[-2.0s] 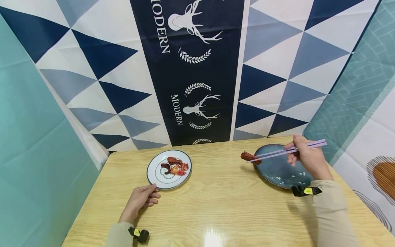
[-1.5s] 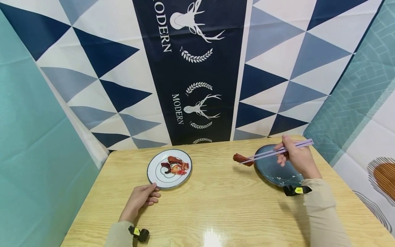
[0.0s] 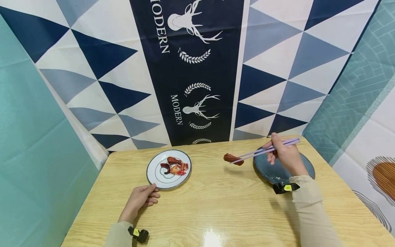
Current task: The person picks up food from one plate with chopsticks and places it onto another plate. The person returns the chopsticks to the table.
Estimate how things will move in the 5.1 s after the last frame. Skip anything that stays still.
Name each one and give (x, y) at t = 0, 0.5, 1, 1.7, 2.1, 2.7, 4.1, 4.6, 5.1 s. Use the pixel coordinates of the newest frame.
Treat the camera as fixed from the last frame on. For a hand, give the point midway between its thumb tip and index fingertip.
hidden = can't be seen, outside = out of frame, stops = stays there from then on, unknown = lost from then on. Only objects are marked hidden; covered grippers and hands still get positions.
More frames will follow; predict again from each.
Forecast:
pair of purple chopsticks: (265, 152) (262, 152) (261, 152) (260, 152) (259, 151) (257, 152) (251, 151) stops
reddish-brown piece of meat: (233, 159) (232, 162) (231, 161) (230, 160) (228, 160) (227, 161) (221, 160) (221, 163) (221, 165)
right hand: (274, 142) (271, 143) (270, 143) (269, 143) (268, 142) (267, 142) (261, 140) (260, 141) (256, 142)

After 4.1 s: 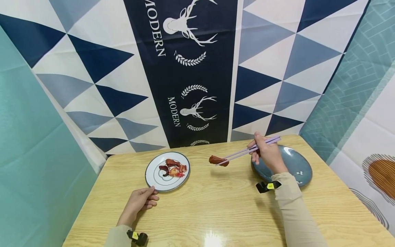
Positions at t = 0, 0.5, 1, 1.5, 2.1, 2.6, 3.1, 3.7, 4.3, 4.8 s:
pair of purple chopsticks: (248, 151) (248, 151) (245, 152) (243, 152) (239, 150) (238, 150) (234, 150) (229, 149) (223, 150) (221, 151)
reddish-brown piece of meat: (218, 161) (219, 164) (219, 166) (216, 166) (214, 166) (211, 166) (208, 166) (204, 163) (200, 166) (198, 167)
right hand: (258, 141) (257, 141) (253, 142) (250, 142) (247, 141) (245, 140) (241, 141) (237, 139) (230, 140) (227, 141)

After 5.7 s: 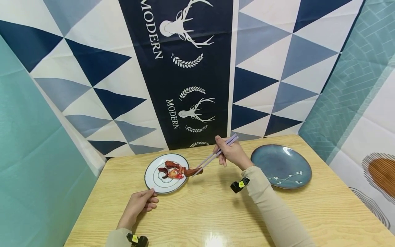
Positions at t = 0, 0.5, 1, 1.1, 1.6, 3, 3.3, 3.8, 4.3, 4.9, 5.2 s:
pair of purple chopsticks: (216, 154) (215, 155) (212, 157) (211, 157) (209, 158) (206, 160) (205, 160) (203, 160) (199, 162) (196, 163) (195, 164)
reddish-brown piece of meat: (193, 172) (191, 173) (189, 174) (188, 174) (188, 174) (186, 176) (184, 176) (183, 176) (180, 177) (178, 178) (176, 180)
right hand: (221, 146) (219, 146) (217, 148) (216, 149) (215, 149) (213, 150) (212, 150) (209, 151) (206, 152) (203, 153) (201, 154)

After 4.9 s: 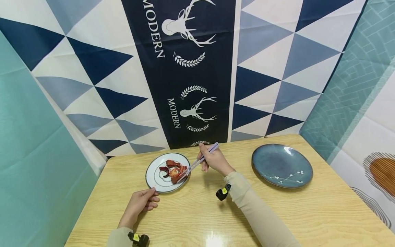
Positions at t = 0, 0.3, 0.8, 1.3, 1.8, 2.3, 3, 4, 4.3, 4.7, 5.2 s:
pair of purple chopsticks: (197, 162) (196, 163) (192, 165) (191, 165) (190, 166) (190, 168) (190, 167) (202, 163) (208, 164) (218, 163) (230, 167)
right hand: (204, 152) (203, 153) (200, 156) (198, 158) (196, 160) (196, 162) (195, 161) (209, 158) (214, 160) (223, 162) (234, 167)

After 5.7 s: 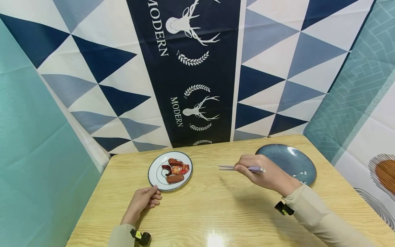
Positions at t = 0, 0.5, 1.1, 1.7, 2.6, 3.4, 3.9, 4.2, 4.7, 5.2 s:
pair of purple chopsticks: (240, 169) (246, 174) (245, 178) (243, 180) (241, 189) (236, 190) (234, 192) (233, 193) (231, 194) (229, 195)
right hand: (243, 173) (244, 179) (243, 183) (241, 185) (239, 192) (238, 200) (237, 201) (235, 202) (234, 203) (232, 203)

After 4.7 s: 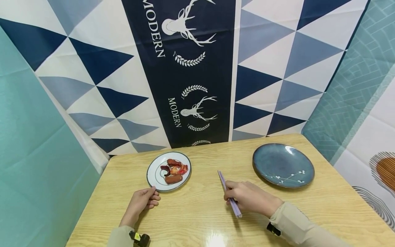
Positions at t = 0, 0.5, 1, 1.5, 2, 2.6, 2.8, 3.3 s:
pair of purple chopsticks: (229, 194) (227, 195) (224, 197) (222, 198) (221, 200) stops
right hand: (232, 203) (230, 203) (228, 206) (227, 208) (225, 211) (226, 213) stops

